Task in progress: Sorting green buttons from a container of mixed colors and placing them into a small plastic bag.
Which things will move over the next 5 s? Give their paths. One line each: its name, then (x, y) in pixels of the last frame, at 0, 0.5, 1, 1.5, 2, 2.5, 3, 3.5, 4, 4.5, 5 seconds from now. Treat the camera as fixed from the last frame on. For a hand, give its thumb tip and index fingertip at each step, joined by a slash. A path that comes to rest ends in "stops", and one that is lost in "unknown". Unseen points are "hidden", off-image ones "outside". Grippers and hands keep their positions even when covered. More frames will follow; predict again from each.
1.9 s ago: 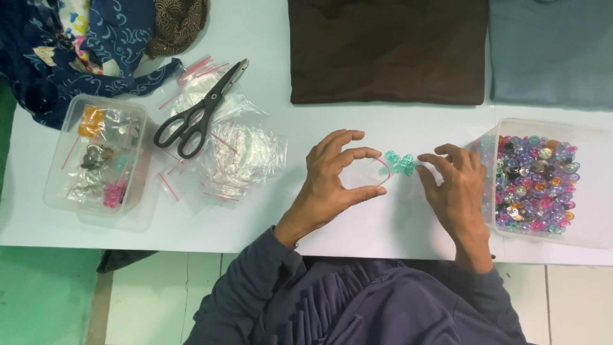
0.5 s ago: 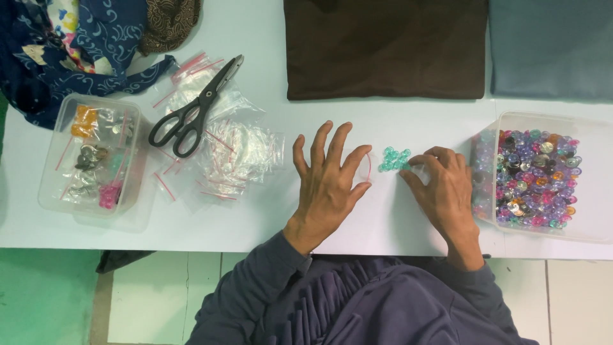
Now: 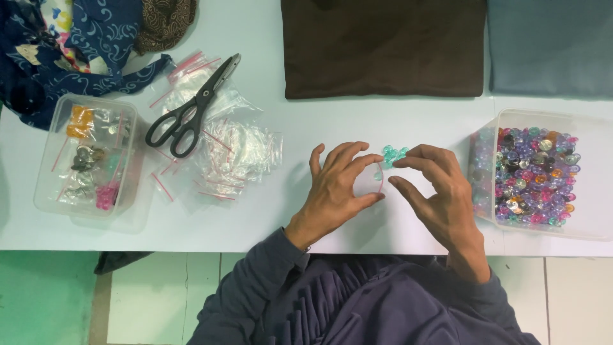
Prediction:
small clear zip bag with red seal: (367, 179) (367, 173) (371, 163) (363, 161) (365, 170) (363, 166) (367, 168) (358, 162) (364, 170) (364, 162) (367, 172)
left hand: (382, 199)/(381, 159) (388, 193)/(378, 152) (394, 188)/(380, 136) (386, 181)/(367, 133) (386, 188)/(373, 147) (388, 183)/(372, 140) (390, 184)/(373, 142) (382, 177)/(367, 139) (385, 187)/(372, 149) (386, 178)/(370, 136) (388, 187)/(375, 152)
right hand: (392, 179)/(396, 164) (414, 156)/(404, 145) (410, 155)/(411, 143) (407, 143)/(410, 131) (394, 145)/(396, 141) (394, 152)/(397, 143) (401, 151)/(403, 145) (395, 147)/(394, 141) (393, 153)/(396, 152) (401, 148)/(403, 141) (405, 158)/(407, 152)

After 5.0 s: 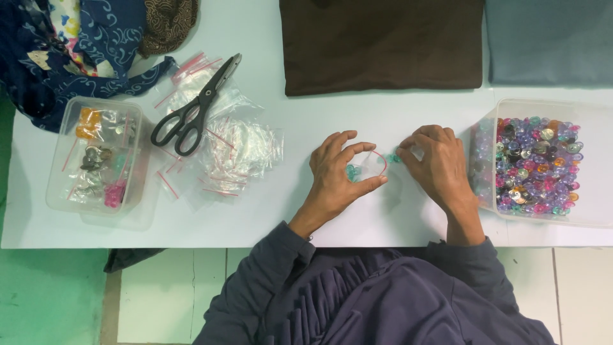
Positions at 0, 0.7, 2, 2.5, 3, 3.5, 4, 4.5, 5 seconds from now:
small clear zip bag with red seal: (366, 167) (368, 157) (367, 165) (370, 158) (365, 162) (363, 149) (382, 125) (370, 115) (379, 116)
left hand: (386, 181)/(373, 147) (388, 172)/(371, 130) (386, 179)/(374, 148) (390, 174)/(374, 135) (383, 175)/(370, 144) (387, 161)/(367, 130) (397, 131)/(366, 95) (366, 120)/(361, 121) (374, 139)/(369, 131)
right hand: (405, 152)/(406, 147) (402, 162)/(402, 151) (400, 160)/(398, 146) (399, 155)/(396, 141) (394, 156)/(394, 144) (407, 144)/(397, 132) (376, 129)/(377, 135) (375, 130)/(377, 108) (373, 130)/(376, 134)

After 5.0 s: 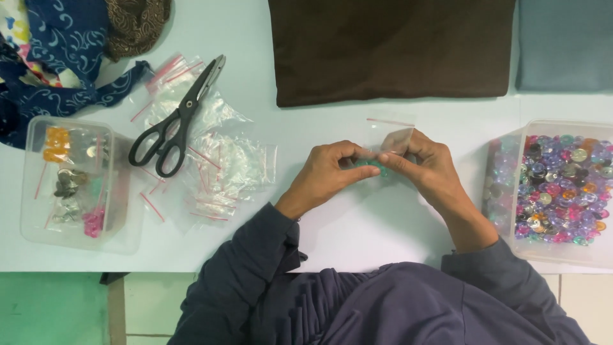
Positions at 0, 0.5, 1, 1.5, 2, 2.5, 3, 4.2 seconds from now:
small clear zip bag with red seal: (385, 144) (391, 149) (384, 165) (389, 148) (391, 144) (383, 146) (381, 149) (374, 154)
left hand: (378, 174)/(373, 160) (380, 179)/(377, 142) (381, 187)/(385, 143) (376, 171)/(375, 154) (374, 158)/(376, 156) (371, 160)/(370, 160) stops
right hand: (378, 158)/(381, 161) (377, 168)/(380, 163) (375, 178)/(374, 165) (377, 164)/(383, 158) (380, 169)/(387, 163) (384, 161)/(390, 159) (385, 166)/(391, 164) (379, 172)/(388, 170)

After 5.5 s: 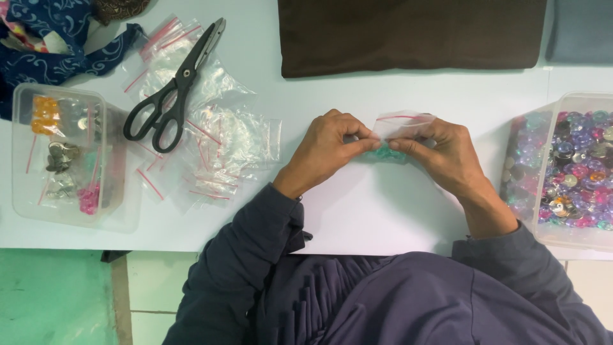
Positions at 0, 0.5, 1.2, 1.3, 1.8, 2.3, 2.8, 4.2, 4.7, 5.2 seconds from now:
small clear zip bag with red seal: (397, 136) (396, 127) (401, 123) (401, 124) (391, 116) (388, 119) (394, 142) (404, 152) (403, 129) (402, 127)
left hand: (375, 145)/(372, 145) (380, 141)/(378, 137) (390, 157)/(375, 147) (388, 156)/(373, 150) (394, 143)/(388, 143) (394, 146)/(392, 143) (401, 167)/(393, 164) (413, 172)/(390, 177) (403, 143)/(395, 149) (390, 139)/(387, 142)
right hand: (387, 144)/(390, 143) (389, 142)/(394, 140) (384, 147)/(385, 141) (389, 144)/(392, 133) (390, 144)/(396, 130) (397, 137)/(396, 132) (407, 135)/(412, 127) (391, 153)/(396, 137) (400, 140)/(405, 134) (401, 137)/(403, 130)

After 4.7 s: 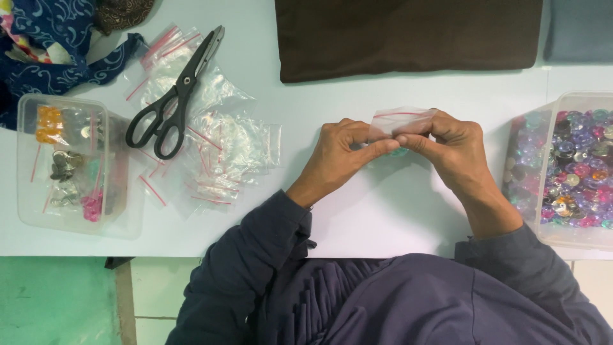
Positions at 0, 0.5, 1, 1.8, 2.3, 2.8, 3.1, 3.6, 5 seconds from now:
small clear zip bag with red seal: (397, 130) (396, 129) (396, 135) (391, 134) (389, 135) (390, 137) (391, 137) (390, 139) (381, 146)
left hand: (397, 145)/(390, 151) (385, 141)/(382, 144) (384, 142)/(382, 142) (378, 132)/(379, 118) (377, 129)/(378, 123) (379, 132)/(378, 127) (380, 132)/(379, 127) (382, 134)/(383, 129) (387, 145)/(386, 142)
right hand: (395, 141)/(400, 136) (396, 139)/(398, 132) (397, 138)/(402, 134) (399, 134)/(406, 129) (411, 128)/(416, 119) (413, 127)/(417, 122) (412, 130)/(415, 124) (412, 128)/(414, 125) (407, 144)/(409, 139)

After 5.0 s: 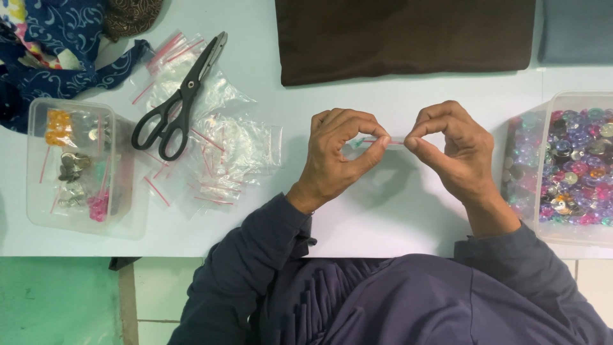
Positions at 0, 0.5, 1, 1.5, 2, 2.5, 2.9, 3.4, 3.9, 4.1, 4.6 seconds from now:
small clear zip bag with red seal: (381, 143) (382, 144) (390, 142) (393, 143) (401, 147) (397, 144) (389, 138) (380, 139) (341, 156) (282, 188) (166, 241)
left hand: (387, 141)/(386, 138) (392, 147)/(387, 137) (377, 137)/(375, 135) (381, 145)/(376, 140) (387, 150)/(385, 146) (381, 141)/(379, 135) (384, 148)/(378, 142) (374, 137)/(369, 132) (333, 155)/(332, 155) (261, 187)/(265, 183) (117, 256)/(130, 247)
right hand: (408, 141)/(410, 137) (407, 144)/(410, 138) (415, 144)/(415, 139) (414, 142)/(416, 138) (391, 160)/(395, 140) (376, 153)/(383, 147) (377, 156)/(380, 146) (374, 154)/(377, 150) (349, 168)/(344, 168) (307, 185)/(302, 188) (186, 239)/(181, 217)

